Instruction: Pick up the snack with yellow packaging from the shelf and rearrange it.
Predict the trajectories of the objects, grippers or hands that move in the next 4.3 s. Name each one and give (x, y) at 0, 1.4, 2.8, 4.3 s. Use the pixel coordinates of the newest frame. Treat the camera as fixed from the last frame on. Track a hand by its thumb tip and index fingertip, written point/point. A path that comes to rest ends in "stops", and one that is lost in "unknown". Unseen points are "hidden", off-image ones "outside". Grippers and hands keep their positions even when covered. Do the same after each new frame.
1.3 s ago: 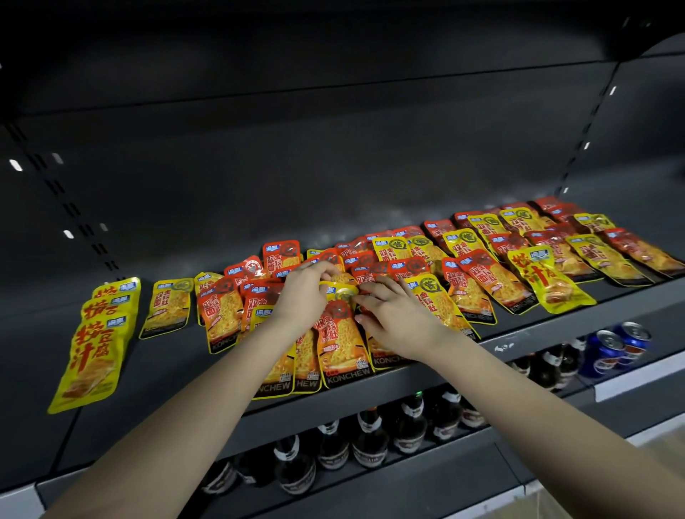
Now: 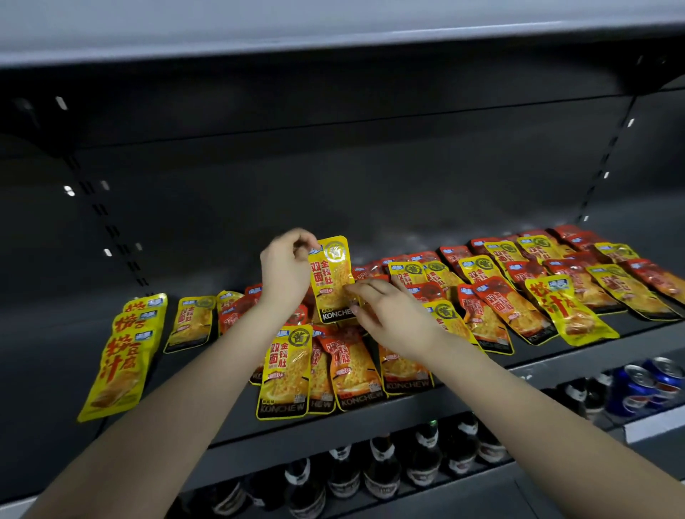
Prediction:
yellow Konchew snack packet: (332, 279) (139, 355) (133, 361) (128, 340)
left hand: (294, 252)/(316, 250) (155, 327)/(174, 311) (180, 349)/(194, 336) (182, 339)/(194, 314)
right hand: (353, 304)/(346, 282) (200, 372)/(196, 345) (204, 379)/(207, 354) (203, 354)/(196, 336)

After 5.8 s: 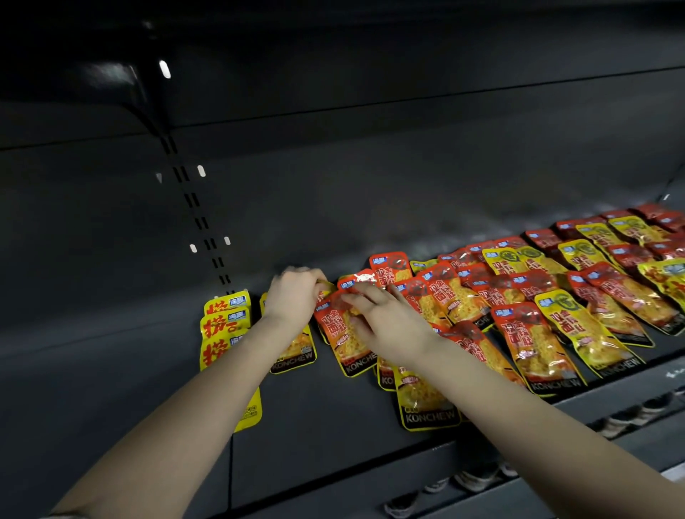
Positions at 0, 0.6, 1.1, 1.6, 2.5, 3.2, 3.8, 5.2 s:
yellow Konchew snack packet: (324, 290) (316, 274) (291, 321) (290, 373) (303, 377) (305, 375) (290, 353) (293, 339)
left hand: (319, 282)/(323, 279) (299, 236)/(297, 240) (275, 278)/(277, 278) (278, 323)/(279, 319) (301, 344)/(301, 336) (293, 361)/(312, 330) (279, 384)/(281, 335) (276, 339)/(276, 300)
right hand: (350, 313)/(340, 291) (346, 307)/(335, 277) (306, 327)/(302, 280) (295, 392)/(283, 339) (307, 406)/(300, 384) (304, 415)/(303, 385) (291, 386)/(285, 350) (325, 344)/(322, 313)

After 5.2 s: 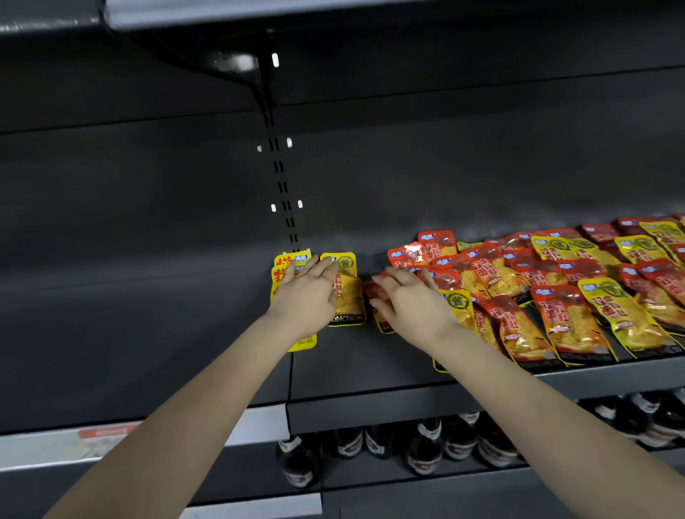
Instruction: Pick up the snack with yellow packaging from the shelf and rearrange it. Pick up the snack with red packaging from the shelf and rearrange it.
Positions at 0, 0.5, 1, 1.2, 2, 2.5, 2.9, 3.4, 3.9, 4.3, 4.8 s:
yellow Konchew snack packet: (628, 316) (628, 316) (628, 316) (624, 316) (607, 318) (613, 312) (609, 288) (568, 240) (417, 267) (337, 309) (340, 315)
left hand: (333, 286)/(335, 255) (434, 268)/(435, 240) (528, 271)/(528, 245) (561, 279)/(561, 253) (621, 311)/(605, 266) (609, 304)/(611, 258) (588, 272)/(608, 238) (538, 231)/(565, 192) (388, 258)/(408, 227) (309, 304)/(331, 265) (336, 332)/(339, 279)
right hand: (373, 294)/(372, 271) (459, 284)/(458, 258) (544, 290)/(545, 268) (575, 296)/(575, 270) (613, 302)/(611, 277) (625, 307)/(616, 276) (624, 291)/(613, 255) (586, 248)/(572, 206) (432, 278)/(419, 235) (350, 327)/(338, 278) (342, 331)/(348, 282)

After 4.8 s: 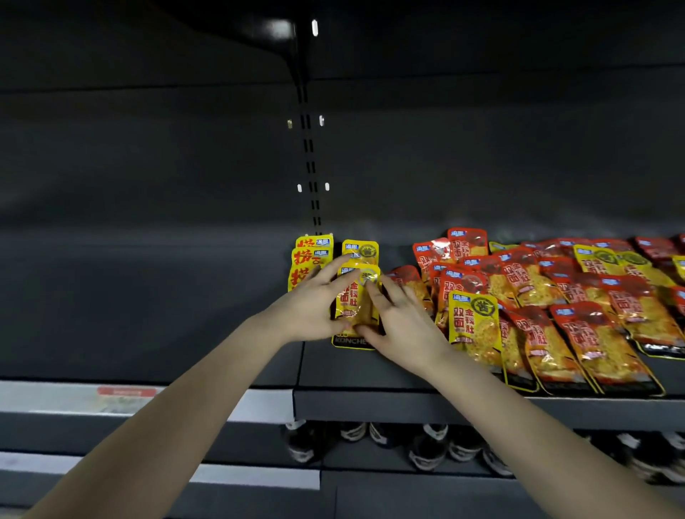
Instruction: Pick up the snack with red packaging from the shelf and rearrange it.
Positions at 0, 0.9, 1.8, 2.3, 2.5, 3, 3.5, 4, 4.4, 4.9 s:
left hand: (350, 323)/(359, 269) (361, 313)/(366, 265) (624, 300)/(632, 245) outside outside outside outside outside outside outside
right hand: (357, 323)/(368, 274) (372, 315)/(381, 290) (628, 297)/(623, 270) outside outside outside outside outside outside outside

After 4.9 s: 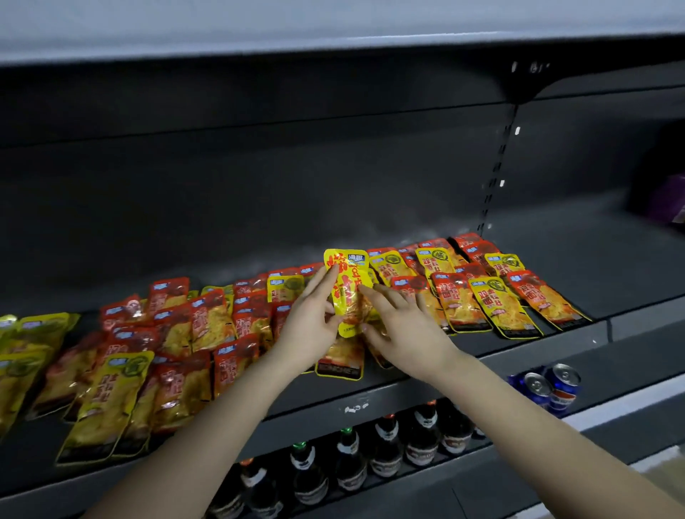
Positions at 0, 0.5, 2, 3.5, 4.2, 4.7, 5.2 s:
bright yellow tofu packet with red lettering: (349, 291) (184, 314) outside outside stops
yellow Konchew snack packet: (106, 407) (106, 407) (106, 407) (111, 404) (101, 409) (24, 411) outside
left hand: (337, 318)/(337, 267) (167, 343)/(160, 284) outside (109, 404)/(116, 346) (104, 408)/(110, 353) (28, 419)/(26, 352) outside
right hand: (361, 320)/(360, 278) (190, 344)/(184, 298) outside (116, 392)/(138, 340) (105, 402)/(128, 350) (27, 413)/(46, 349) outside

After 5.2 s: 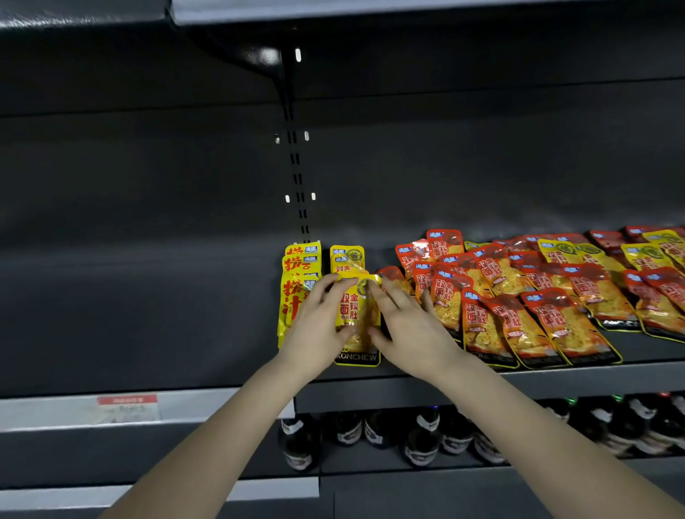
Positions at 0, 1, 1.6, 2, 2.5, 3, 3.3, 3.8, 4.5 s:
yellow Konchew snack packet: (648, 258) (648, 258) (648, 258) (648, 258) (648, 258) (648, 258) (648, 258) (650, 259) (574, 221)
left hand: (355, 325)/(356, 275) (355, 321)/(355, 290) (458, 287)/(460, 258) (509, 285)/(509, 256) (583, 278)/(584, 249) (640, 265)/(635, 240) (652, 260)/(639, 233) (637, 253)/(642, 228) (538, 207)/(545, 176)
right hand: (367, 324)/(369, 275) (379, 327)/(364, 288) (469, 306)/(465, 267) (522, 299)/(516, 264) (599, 295)/(594, 261) (664, 284)/(656, 250) (684, 283)/(675, 253) outside/(678, 259) (606, 248)/(589, 221)

